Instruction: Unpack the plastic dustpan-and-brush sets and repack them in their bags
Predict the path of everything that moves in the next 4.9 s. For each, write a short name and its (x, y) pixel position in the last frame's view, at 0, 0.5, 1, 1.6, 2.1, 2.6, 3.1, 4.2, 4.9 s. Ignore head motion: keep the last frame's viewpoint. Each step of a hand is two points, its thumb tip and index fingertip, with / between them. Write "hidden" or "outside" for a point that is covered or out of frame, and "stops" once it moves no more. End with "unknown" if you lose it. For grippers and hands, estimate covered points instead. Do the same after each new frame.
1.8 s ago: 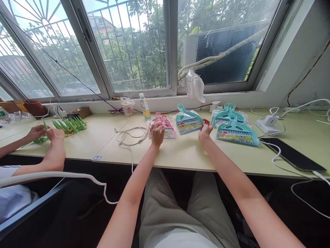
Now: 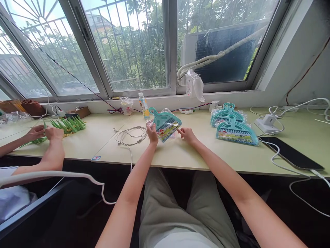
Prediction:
teal plastic dustpan: (167, 125) (167, 125) (171, 126) (171, 129) (175, 127) (175, 125) (172, 127) stops
teal hand brush: (164, 121) (165, 122) (169, 123) (168, 127) (172, 124) (173, 122) (169, 125) stops
colorful paper label card: (169, 131) (171, 132) (176, 132) (177, 132) (181, 127) (181, 126) (179, 127) (198, 126) (202, 127)
clear plastic bag: (165, 124) (164, 124) (168, 125) (157, 126) (137, 126) (134, 132) stops
left hand: (153, 123)/(153, 122) (152, 123)/(152, 121) (159, 123)/(161, 126) (143, 126)/(148, 125) (129, 129)/(132, 127) (144, 125)/(142, 119) (160, 125)/(157, 131) stops
right hand: (177, 129)/(179, 135) (177, 128)/(175, 127) (178, 129)/(181, 127) (178, 129)/(180, 127) (183, 125)/(186, 124) (184, 123)/(187, 123) (181, 124)/(181, 123) (200, 126)/(198, 124) (180, 123)/(178, 126)

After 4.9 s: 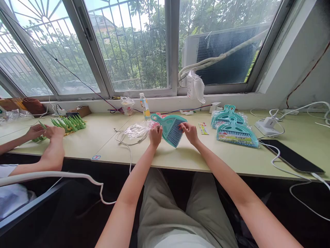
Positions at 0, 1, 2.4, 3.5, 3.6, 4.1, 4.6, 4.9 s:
teal plastic dustpan: (172, 130) (185, 149) (181, 147) (182, 144) (180, 144) stops
teal hand brush: (171, 127) (182, 146) (179, 144) (197, 129) (195, 130) (197, 139) stops
left hand: (161, 126)/(158, 133) (173, 139)/(168, 143) (172, 136)/(166, 142) (170, 135)/(165, 140) (169, 136)/(164, 140) (168, 136)/(166, 137) (166, 131)/(163, 138) (165, 131)/(163, 138)
right hand: (181, 124)/(179, 127) (174, 136)/(177, 140) (177, 134)/(180, 138) (193, 118)/(190, 125) (196, 119)/(194, 125) (194, 132)/(195, 133) (190, 135)/(192, 133) (194, 129)/(193, 130)

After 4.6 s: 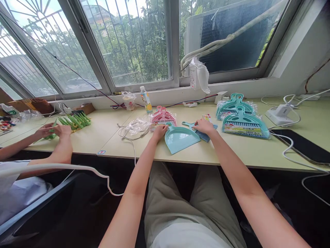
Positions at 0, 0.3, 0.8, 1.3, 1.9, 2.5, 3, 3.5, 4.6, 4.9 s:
teal plastic dustpan: (180, 138) (181, 138) (181, 138) (181, 138) (181, 139) (186, 141) stops
teal hand brush: (199, 132) (199, 130) (199, 130) (199, 132) (192, 124) (186, 136) stops
left hand: (168, 125)/(165, 132) (167, 124)/(165, 132) (164, 123)/(164, 129) (170, 129)/(166, 132) (171, 130)/(165, 132) (168, 128)/(171, 123) (171, 131)/(176, 128) stops
right hand: (193, 127)/(195, 126) (198, 121)/(197, 122) (201, 120)/(201, 121) (193, 128)/(195, 127) (188, 116)/(190, 118) (181, 130)/(183, 129) (177, 131)/(179, 130) stops

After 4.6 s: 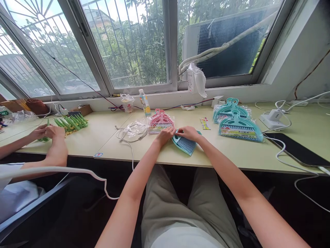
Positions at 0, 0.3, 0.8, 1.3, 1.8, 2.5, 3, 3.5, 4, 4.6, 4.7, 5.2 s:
teal plastic dustpan: (185, 143) (186, 142) (186, 142) (181, 133) (179, 129) (172, 122) (168, 122) (170, 122) (170, 122) (172, 124) stops
teal hand brush: (184, 141) (185, 140) (185, 140) (180, 131) (177, 127) (169, 120) (166, 120) (168, 120) (168, 120) (170, 121) stops
colorful paper label card: (205, 124) (205, 124) (205, 124) (205, 124) (205, 124) (205, 124) (203, 123) (189, 125) (194, 119) (179, 131) stops
left hand: (171, 133)/(175, 132) (170, 134)/(175, 133) (170, 135)/(175, 135) (173, 126)/(175, 129) (171, 130)/(172, 128) (163, 123)/(165, 121) (160, 122)/(160, 120) (164, 124)/(163, 121) (167, 126)/(166, 122) (171, 129)/(167, 120) (171, 129)/(168, 120) (172, 132)/(169, 121)
right hand: (175, 134)/(178, 135) (176, 134)/(178, 135) (176, 134)/(178, 135) (178, 122)/(179, 124) (190, 115)/(187, 113) (184, 129)/(186, 126) (190, 127)/(191, 124) (191, 129)/(191, 126) (196, 115)/(197, 116) (178, 126)/(181, 126) (178, 126)/(181, 126) (180, 124)/(181, 120)

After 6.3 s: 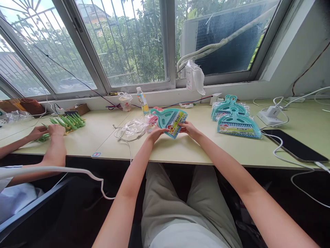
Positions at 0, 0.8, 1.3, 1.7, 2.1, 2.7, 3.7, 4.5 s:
clear plastic bag: (133, 129) (133, 129) (133, 129) (129, 129) (136, 126) (148, 113) (160, 109) (162, 109)
left hand: (170, 130)/(167, 119) (152, 117)/(155, 116) (154, 127)/(153, 122) (145, 124)/(141, 121) (145, 128)/(146, 126) (153, 120)/(155, 114) (159, 127)/(164, 115) (163, 121)/(165, 119)

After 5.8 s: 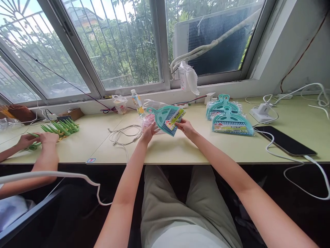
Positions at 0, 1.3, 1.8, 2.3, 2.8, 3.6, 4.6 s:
colorful paper label card: (175, 119) (173, 122) (177, 117) (175, 120) (176, 118) (174, 124) (176, 129)
clear plastic bag: (156, 112) (160, 116) (164, 112) (164, 114) (167, 112) (166, 118) (169, 120)
left hand: (156, 121)/(157, 119) (162, 127)/(161, 123) (166, 125)/(174, 129) (168, 129)/(171, 129) (162, 123)/(165, 120) (168, 130)/(166, 124) (171, 134)/(169, 126)

